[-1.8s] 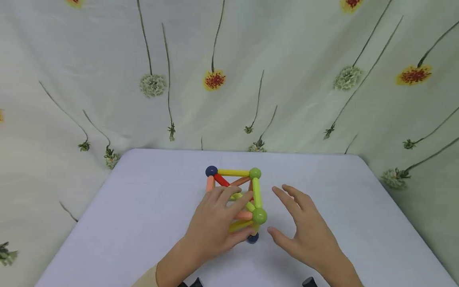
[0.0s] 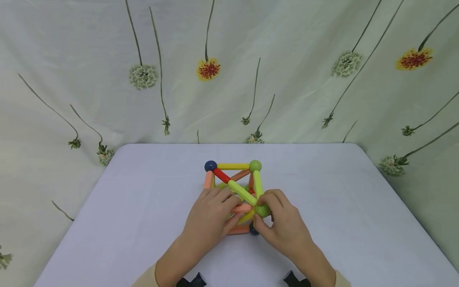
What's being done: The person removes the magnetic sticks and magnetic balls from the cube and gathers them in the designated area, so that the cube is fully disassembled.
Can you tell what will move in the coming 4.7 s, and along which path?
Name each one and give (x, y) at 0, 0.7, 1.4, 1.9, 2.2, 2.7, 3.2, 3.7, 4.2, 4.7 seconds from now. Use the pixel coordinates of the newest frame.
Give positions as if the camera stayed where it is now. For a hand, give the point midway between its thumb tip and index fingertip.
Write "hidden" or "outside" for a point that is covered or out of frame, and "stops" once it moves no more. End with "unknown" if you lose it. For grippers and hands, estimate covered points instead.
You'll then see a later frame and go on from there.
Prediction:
green magnetic ball: (263, 210) (263, 212) (267, 209) (267, 209) (268, 211) (269, 215) (272, 209) (283, 200) (291, 181) (287, 165)
right hand: (249, 210) (247, 214) (246, 219) (245, 218) (247, 219) (249, 219) (256, 211) (269, 200) (279, 180) (276, 166)

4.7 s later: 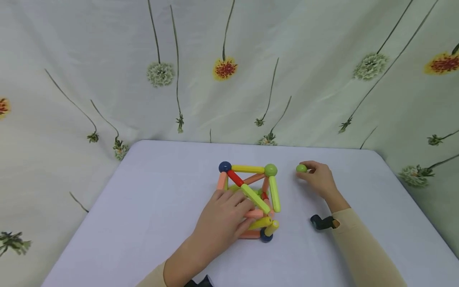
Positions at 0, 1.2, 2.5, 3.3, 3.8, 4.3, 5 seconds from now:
right hand: (290, 169) (291, 166) (289, 169) (287, 175) (287, 175) (290, 171) (265, 182)

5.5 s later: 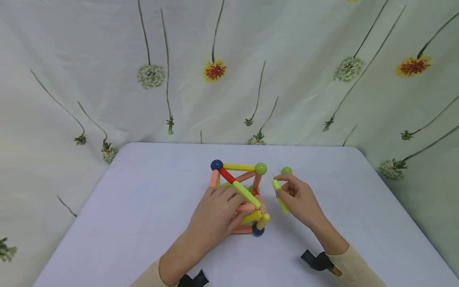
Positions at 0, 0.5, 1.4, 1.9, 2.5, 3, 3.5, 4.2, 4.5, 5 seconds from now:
long lime-green magnetic stick: (281, 196) (301, 253) hidden hidden (299, 256) stops
long yellow magnetic stick: (263, 221) (263, 221) (275, 239) (275, 247) (321, 239) (314, 254) (310, 258) stops
long salmon-pink magnetic stick: (261, 203) (261, 203) (261, 203) (261, 203) (261, 203) (261, 203) (261, 203) (261, 206) (266, 203) (298, 212)
left hand: (240, 210) (240, 208) (240, 208) (236, 209) (237, 208) (233, 207) (228, 207) stops
right hand: (266, 186) (283, 240) (266, 241) (265, 248) (309, 236) (302, 249) (285, 221) (249, 198) (254, 194) (284, 204)

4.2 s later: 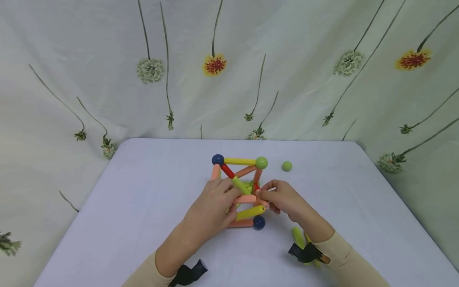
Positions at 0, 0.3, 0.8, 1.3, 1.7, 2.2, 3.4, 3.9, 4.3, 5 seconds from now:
long salmon-pink magnetic stick: (263, 199) (268, 197) (298, 206) (325, 230) (321, 245) (311, 243) hidden (310, 247) stops
long yellow magnetic stick: (250, 213) (250, 213) (250, 213) (250, 213) (250, 213) (250, 213) (252, 226) (254, 223) (285, 220) (318, 243)
right hand: (250, 193) (255, 189) (285, 198) (309, 223) (307, 239) (297, 238) (242, 228) (246, 224) (275, 219) (307, 238)

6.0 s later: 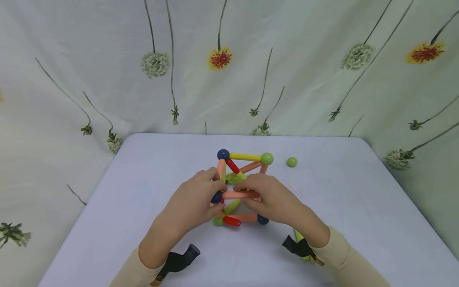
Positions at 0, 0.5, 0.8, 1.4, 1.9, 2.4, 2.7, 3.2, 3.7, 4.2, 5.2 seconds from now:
long salmon-pink magnetic stick: (240, 195) (246, 201) (250, 206) (284, 203) (328, 221) (329, 240) stops
short red magnetic stick: (232, 221) (232, 221) (232, 221) (232, 221) (232, 221) (232, 221) (232, 221) (232, 221) (232, 229) (239, 231) (342, 186)
right hand: (228, 196) (231, 203) (237, 207) (270, 202) (314, 218) (316, 232) (303, 217) (234, 221) (223, 232) (232, 230) (333, 186)

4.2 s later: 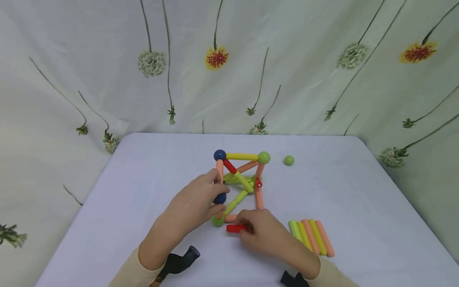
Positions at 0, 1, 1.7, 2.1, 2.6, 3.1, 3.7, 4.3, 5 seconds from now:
short red magnetic stick: (236, 229) (338, 183) (347, 177) stops
long lime-green magnetic stick: (244, 182) (244, 182) (244, 182) (244, 182) (243, 182) (240, 181) (246, 190) (290, 198) (332, 237)
right hand: (230, 228) (329, 184) (340, 181) (317, 172) (243, 185) (234, 186) (237, 193) (277, 197) (316, 228)

